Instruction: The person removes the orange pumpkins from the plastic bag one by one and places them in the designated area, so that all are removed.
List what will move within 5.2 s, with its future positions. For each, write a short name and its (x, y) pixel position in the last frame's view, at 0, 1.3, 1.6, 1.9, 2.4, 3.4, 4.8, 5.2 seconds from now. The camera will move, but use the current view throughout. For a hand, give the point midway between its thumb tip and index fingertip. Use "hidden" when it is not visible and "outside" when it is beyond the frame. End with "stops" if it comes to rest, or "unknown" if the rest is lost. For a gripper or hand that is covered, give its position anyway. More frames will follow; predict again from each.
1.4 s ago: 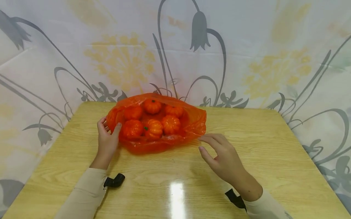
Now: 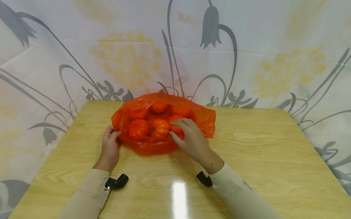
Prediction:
small orange pumpkin: (160, 129) (159, 129) (159, 129) (159, 130) (159, 131) (160, 130) (178, 138) (188, 137)
left hand: (122, 129) (129, 127) stops
right hand: (172, 130) (161, 129) (161, 131) (162, 132) (163, 133) (164, 132) (183, 141) (191, 140)

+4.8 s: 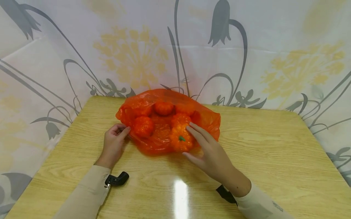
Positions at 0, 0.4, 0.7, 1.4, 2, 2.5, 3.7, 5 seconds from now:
small orange pumpkin: (182, 138) (192, 137) (199, 134) (210, 128) (224, 118) (233, 114) (235, 123) (233, 128)
right hand: (187, 141) (195, 141) (202, 138) (213, 130) (227, 121) (236, 115) (237, 122) (236, 128)

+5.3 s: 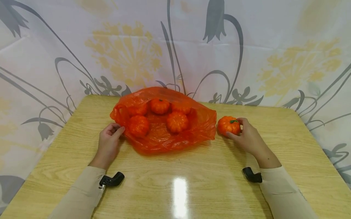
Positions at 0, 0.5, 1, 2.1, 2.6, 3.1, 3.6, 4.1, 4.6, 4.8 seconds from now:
right hand: (232, 126) (232, 125) (234, 116) (200, 133) (186, 135) (168, 134) (153, 126) (144, 126) stops

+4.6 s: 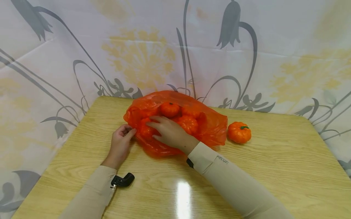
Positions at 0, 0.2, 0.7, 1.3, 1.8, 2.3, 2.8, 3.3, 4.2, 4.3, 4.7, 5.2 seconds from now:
small orange pumpkin: (148, 129) (149, 128) (152, 128) (157, 129) (160, 128) (166, 131) (186, 133) (208, 141) (233, 138) (235, 136) (241, 137) (242, 138)
right hand: (151, 130) (152, 130) (155, 131) (157, 130) (160, 130) (165, 131) (187, 136) (207, 141) (232, 135) (235, 135) (242, 135) (243, 137)

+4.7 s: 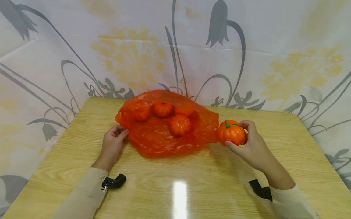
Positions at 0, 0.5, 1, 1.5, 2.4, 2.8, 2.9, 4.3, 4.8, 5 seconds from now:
right hand: (233, 133) (234, 135) (237, 135) (238, 138) (238, 138) (238, 135) (239, 132) (182, 136) (176, 131) (176, 129)

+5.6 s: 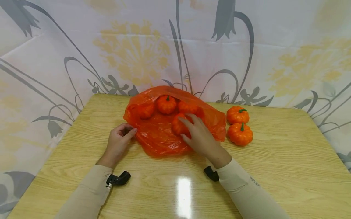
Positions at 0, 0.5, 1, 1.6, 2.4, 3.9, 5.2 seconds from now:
small orange pumpkin: (182, 125) (180, 129) (181, 130) (177, 133) (189, 141) (240, 121) (268, 123)
right hand: (181, 126) (179, 130) (179, 130) (174, 133) (188, 141) (244, 124) (269, 120)

